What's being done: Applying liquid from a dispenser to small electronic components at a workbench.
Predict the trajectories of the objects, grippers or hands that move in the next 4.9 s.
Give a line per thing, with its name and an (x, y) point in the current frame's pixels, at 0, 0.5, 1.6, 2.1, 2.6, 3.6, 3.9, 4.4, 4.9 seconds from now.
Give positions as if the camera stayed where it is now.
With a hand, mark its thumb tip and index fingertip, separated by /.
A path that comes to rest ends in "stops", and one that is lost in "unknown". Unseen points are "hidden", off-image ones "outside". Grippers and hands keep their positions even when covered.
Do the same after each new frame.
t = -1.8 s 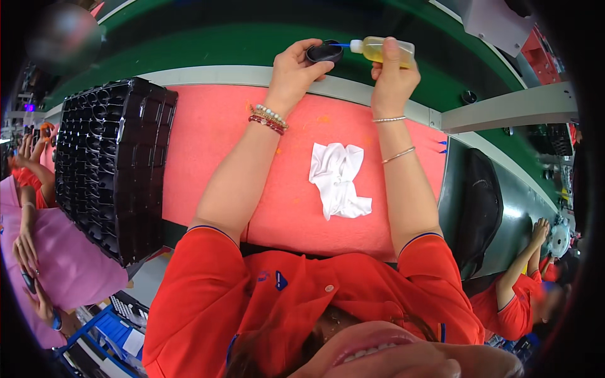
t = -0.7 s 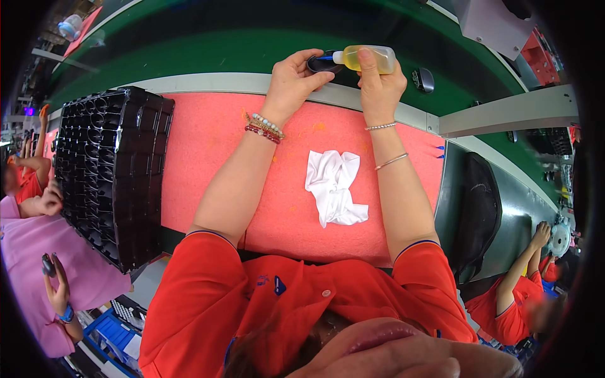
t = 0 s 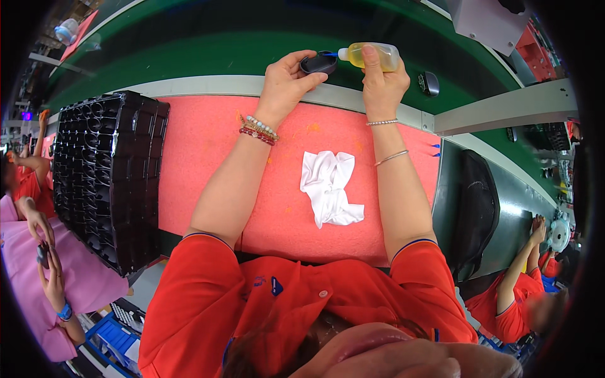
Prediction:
squeeze bottle of yellow liquid with blue nozzle: (370, 56) (384, 50) (381, 48) (349, 62) (329, 70) (321, 74) (316, 75) (305, 81) (304, 74)
black oval case shell: (319, 63) (337, 60) (469, 103) stops
left hand: (324, 76)/(316, 55) (321, 74)/(313, 55) (305, 68)/(303, 61) (349, 95)/(340, 68) (344, 82)/(336, 77) (334, 81)/(326, 61) (334, 77)/(326, 64) (333, 75)/(323, 61) (337, 75)/(327, 72)
right hand: (365, 46)/(368, 51) (381, 40)/(378, 46) (398, 39)/(371, 44) (375, 54)/(343, 66) (362, 57)/(322, 60) (346, 62)/(315, 71) (353, 62)/(317, 70) (332, 66)/(310, 71) (333, 66)/(301, 68)

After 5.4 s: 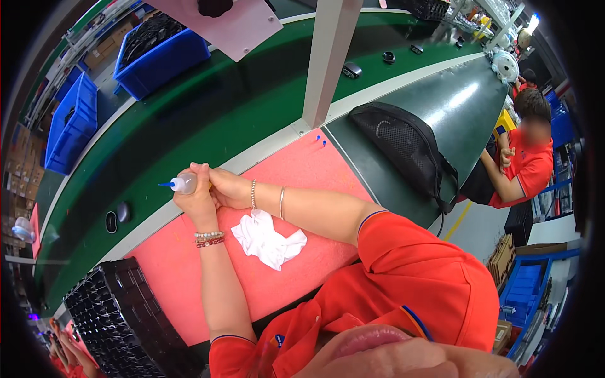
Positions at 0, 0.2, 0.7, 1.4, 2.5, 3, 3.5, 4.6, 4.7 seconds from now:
squeeze bottle of yellow liquid with blue nozzle: (187, 183) (185, 183) (186, 180) (210, 142) (214, 123) (216, 123) (225, 116) (217, 131) (218, 130)
black oval case shell: (111, 222) (111, 222) (111, 222) (111, 222) hidden (142, 189) (191, 168) (194, 163) (194, 163)
left hand: (205, 165)/(200, 169) (200, 164)/(200, 171) (201, 163)/(198, 170) (223, 168)/(194, 149) (133, 198)/(127, 203) (132, 180)/(139, 186) (176, 164)/(182, 159) (211, 160)/(197, 150) (211, 159)/(198, 149)
right hand: (195, 161)/(184, 182) (195, 161)/(189, 184) (195, 160)/(190, 184) (215, 122)/(203, 140) (214, 109)/(212, 115) (219, 105)/(214, 120) (235, 96)/(223, 122) (206, 126)/(215, 127) unknown

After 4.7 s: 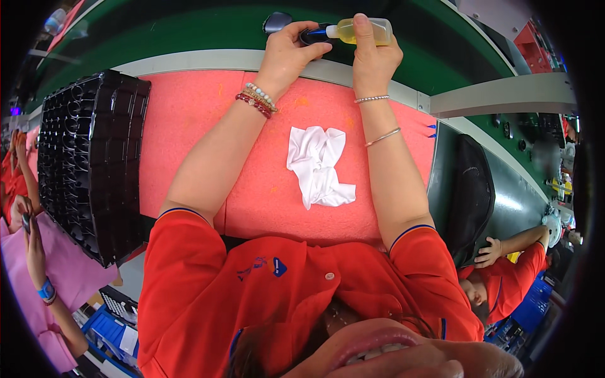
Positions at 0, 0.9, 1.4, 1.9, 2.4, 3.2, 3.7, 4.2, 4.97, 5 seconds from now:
squeeze bottle of yellow liquid with blue nozzle: (366, 31) (380, 30) (376, 30) (406, 39) (394, 33) (451, 29) (446, 103) (419, 85) (419, 108) (419, 108)
black oval case shell: (315, 35) (319, 35) (320, 35) (314, 32) (393, 51) stops
left hand: (325, 48)/(316, 28) (327, 48)/(317, 29) (327, 48)/(317, 29) (317, 44)/(306, 27) (296, 29)/(272, 11) (339, 110)/(346, 101) (363, 123)/(381, 119) (355, 123)/(361, 113) (340, 140)/(349, 136) (340, 140)/(348, 136)

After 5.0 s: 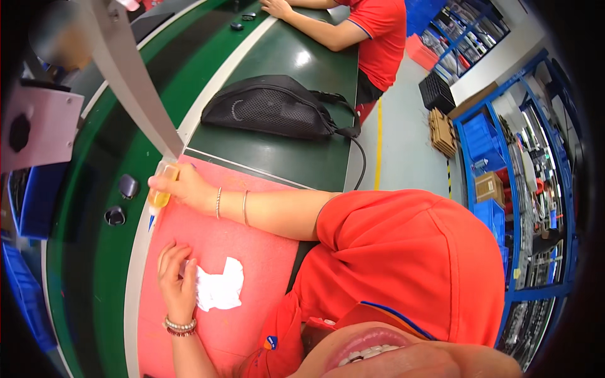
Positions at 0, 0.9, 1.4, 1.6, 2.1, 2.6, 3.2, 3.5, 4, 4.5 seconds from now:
squeeze bottle of yellow liquid with blue nozzle: (164, 186) (138, 189) (128, 219) (117, 243) (100, 228) (94, 228) (105, 244) (110, 236) (112, 232) (110, 227)
left hand: (192, 261)/(189, 253) (185, 247)/(183, 241) (176, 248)/(183, 246) (171, 259)/(177, 260) (154, 260)/(144, 251) (186, 266)/(163, 242) (150, 269)/(164, 268) (151, 263)/(165, 262) (171, 256)/(174, 252) (171, 251)/(181, 256)
right hand: (150, 183)/(157, 189) (131, 170)/(139, 188) (117, 188)/(122, 205) (107, 223)/(105, 228) (90, 229)/(102, 238) (85, 234)/(95, 235) (93, 244)/(98, 249) (100, 222)/(109, 238) (103, 218)/(113, 234) (100, 210)/(107, 233)

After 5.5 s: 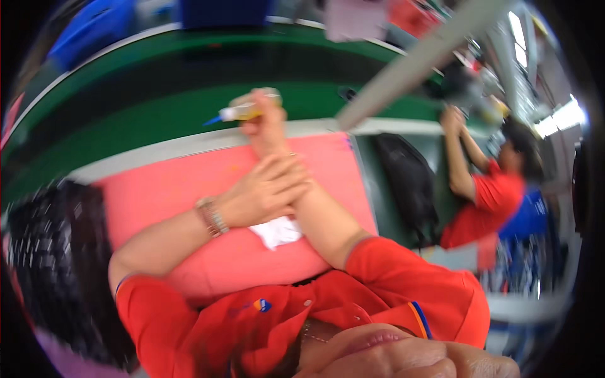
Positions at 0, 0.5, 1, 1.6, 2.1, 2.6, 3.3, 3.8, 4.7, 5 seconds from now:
squeeze bottle of yellow liquid with blue nozzle: (250, 107) (247, 96) (254, 94) (267, 93) (251, 103) (249, 115) (256, 123) (255, 128) (240, 124) (239, 123)
left hand: (290, 214)/(309, 187) (308, 181)/(322, 171) (285, 171)/(303, 145) (224, 132)/(228, 125) (212, 98)/(242, 103) (231, 98)/(249, 116) (237, 107)/(251, 116) (230, 114)/(255, 115) (214, 117)/(241, 112) (217, 113)/(241, 119)
right hand: (259, 90)/(251, 99) (252, 81)/(242, 94) (257, 80)/(246, 94) (286, 78)/(266, 92) (273, 84)/(243, 100) (271, 97)/(251, 116) (275, 102)/(255, 122) (273, 106)/(250, 120) (256, 101)/(238, 122) (255, 101)/(236, 121)

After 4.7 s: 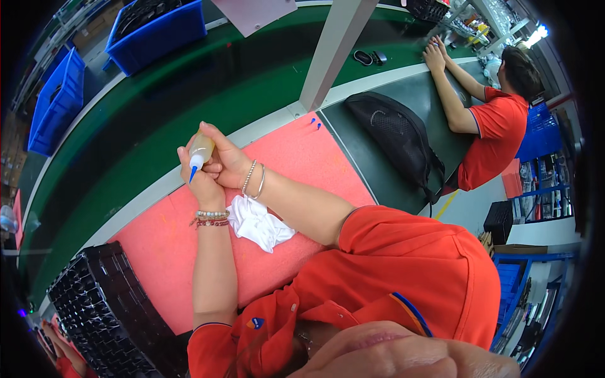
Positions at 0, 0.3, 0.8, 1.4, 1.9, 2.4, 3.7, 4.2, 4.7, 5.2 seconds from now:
squeeze bottle of yellow liquid with blue nozzle: (201, 147) (200, 147) (200, 147) (199, 145) (201, 148) (210, 136) stops
left hand: (177, 151)/(200, 133) (178, 147)/(201, 142) (178, 150)/(200, 134) (177, 149)/(199, 134) (194, 140)/(201, 137) (181, 142)/(207, 130) stops
right hand: (206, 122)/(197, 148) (205, 122)/(196, 147) (204, 122)/(195, 147) (203, 121)/(195, 146) (205, 119)/(203, 134) (211, 111)/(197, 134) (210, 111)/(202, 131) (210, 110)/(200, 132) (210, 111)/(194, 134) (209, 111)/(195, 136)

